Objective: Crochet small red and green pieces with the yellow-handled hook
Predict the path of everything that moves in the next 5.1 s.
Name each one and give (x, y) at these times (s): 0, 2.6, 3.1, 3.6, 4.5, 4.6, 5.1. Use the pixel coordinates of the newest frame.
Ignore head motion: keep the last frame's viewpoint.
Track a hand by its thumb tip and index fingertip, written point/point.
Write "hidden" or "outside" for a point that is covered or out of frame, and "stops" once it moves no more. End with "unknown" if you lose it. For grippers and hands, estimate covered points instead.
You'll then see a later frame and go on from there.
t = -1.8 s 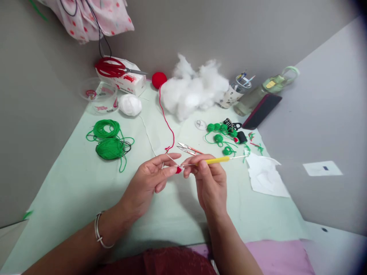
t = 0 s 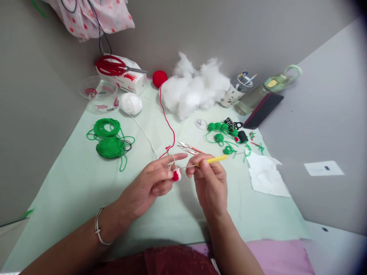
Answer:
yellow-handled crochet hook: (214, 160) hidden hidden (255, 147) (245, 146) stops
small red and white crochet piece: (176, 176) hidden hidden (247, 154) (237, 155) stops
loose coil of green yarn: (107, 128) (107, 128) (137, 133) (114, 84) (164, 133) stops
tangled green yarn strand: (126, 148) (126, 148) (126, 148) (126, 148) (126, 148) (126, 148) (136, 140)
left hand: (178, 171)/(187, 156) (99, 118)/(117, 113) (128, 133)/(126, 132) (110, 80)/(105, 78) (145, 111)/(147, 98) (139, 114)/(140, 116) (136, 131)/(134, 133)

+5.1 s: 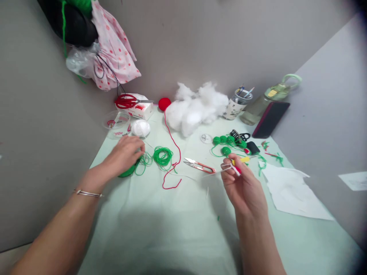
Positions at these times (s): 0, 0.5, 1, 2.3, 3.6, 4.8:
yellow-handled crochet hook: (242, 160) (240, 160) (241, 161) (238, 161) (203, 174) (201, 174)
small red and white crochet piece: (236, 170) (235, 170) (235, 171) (234, 171) (196, 196) (196, 197)
tangled green yarn strand: (143, 160) (123, 141) (131, 132) (136, 144) stops
left hand: (144, 151)/(143, 154) (114, 113)/(107, 114) (119, 99)/(115, 98) (132, 141)/(133, 142) (174, 153)/(166, 160) (180, 163)/(191, 160)
right hand: (234, 158)/(230, 156) (233, 157)/(229, 157) (232, 159)/(229, 157) (230, 158)/(228, 157) (192, 179)/(184, 177) (188, 179)/(187, 184)

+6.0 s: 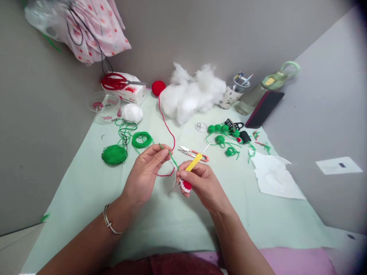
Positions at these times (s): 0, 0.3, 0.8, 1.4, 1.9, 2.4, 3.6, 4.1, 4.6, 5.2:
yellow-handled crochet hook: (194, 163) (195, 160) (189, 161) (191, 161) (192, 162) (208, 183) (213, 170) (225, 168) (216, 161) (224, 170)
small red and white crochet piece: (186, 186) (187, 180) (181, 183) (187, 184) (184, 185) (182, 175) (181, 171) (175, 170) (182, 172) (180, 170)
left hand: (170, 149)/(168, 151) (170, 149)/(170, 152) (176, 154)/(176, 158) (171, 153)/(179, 141) (178, 158)/(184, 159) (187, 166)/(185, 153) (182, 165)/(182, 153) (179, 161)/(181, 154) (184, 169)/(183, 154) (182, 166)/(182, 158)
right hand: (178, 171)/(177, 175) (181, 165)/(181, 170) (173, 170)/(174, 174) (178, 169)/(176, 176) (179, 169)/(176, 174) (185, 169)/(177, 164) (192, 163)/(185, 162) (201, 163)/(193, 163) (202, 159)/(193, 163) (201, 167)/(190, 170)

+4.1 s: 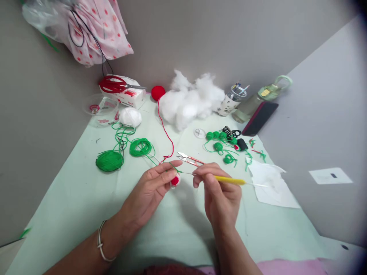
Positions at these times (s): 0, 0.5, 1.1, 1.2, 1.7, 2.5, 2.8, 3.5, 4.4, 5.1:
yellow-handled crochet hook: (228, 180) (219, 172) (227, 183) (227, 185) (226, 190) (216, 212) (210, 208) (208, 181) (213, 177) (213, 178)
small red and white crochet piece: (175, 180) (183, 183) (180, 181) (180, 181) (179, 181) (175, 180) (177, 180) (182, 183) (192, 185) (190, 183)
left hand: (180, 171)/(181, 163) (185, 180)/(184, 163) (183, 177)/(182, 167) (183, 176)/(181, 170) (182, 177)/(180, 169) (179, 174)/(176, 159) (183, 179)/(179, 161) (181, 172)/(183, 161) (167, 169)/(177, 160) (175, 172)/(178, 155)
right hand: (203, 174)/(194, 174) (204, 170)/(194, 173) (203, 178)/(192, 182) (203, 179)/(190, 183) (200, 181)/(188, 184) (187, 190)/(175, 188) (185, 187)/(175, 182) (184, 179)/(184, 179) (195, 179)/(196, 179) (193, 178)/(194, 177)

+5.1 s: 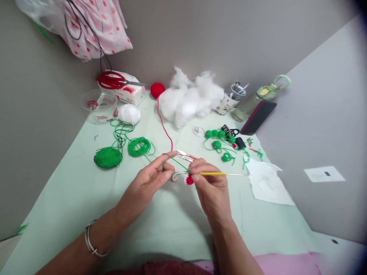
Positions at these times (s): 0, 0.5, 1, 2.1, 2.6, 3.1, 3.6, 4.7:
yellow-handled crochet hook: (212, 174) (215, 176) (216, 179) (205, 220) (226, 175) (200, 208) (217, 175) (219, 194)
small red and white crochet piece: (189, 180) (188, 178) (188, 177) (189, 180) (174, 179) (178, 180) (182, 181) (180, 179)
left hand: (174, 169)/(178, 152) (177, 179)/(182, 157) (175, 162)/(178, 155) (189, 174)/(186, 156) (178, 169)/(179, 152) (185, 174)/(184, 154) (184, 178)/(187, 162) (187, 181)/(183, 159)
right hand: (192, 175)/(193, 173) (190, 174)/(192, 175) (191, 173)/(190, 173) (188, 188)/(184, 183) (209, 171)/(201, 175) (186, 181)/(179, 173) (196, 171)/(189, 170) (192, 181)/(183, 181)

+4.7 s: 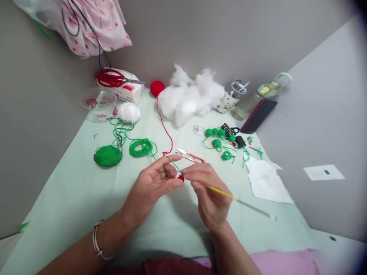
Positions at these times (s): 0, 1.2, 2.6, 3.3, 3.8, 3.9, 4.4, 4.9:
yellow-handled crochet hook: (219, 192) (217, 193) (218, 179) (215, 176) (225, 178) (221, 189) (224, 189) (213, 190)
left hand: (187, 179)/(182, 157) (164, 157)/(168, 152) (182, 173)/(181, 152) (184, 172)/(186, 157) (180, 171)/(182, 156) (179, 170)/(180, 155) (179, 168)/(181, 157) (180, 168)/(184, 159)
right hand: (192, 179)/(183, 179) (189, 181)/(180, 184) (198, 172)/(188, 172) (194, 171)/(185, 170) (201, 174)/(191, 176) (196, 180)/(185, 180) (197, 178)/(186, 174) (192, 175)/(183, 171)

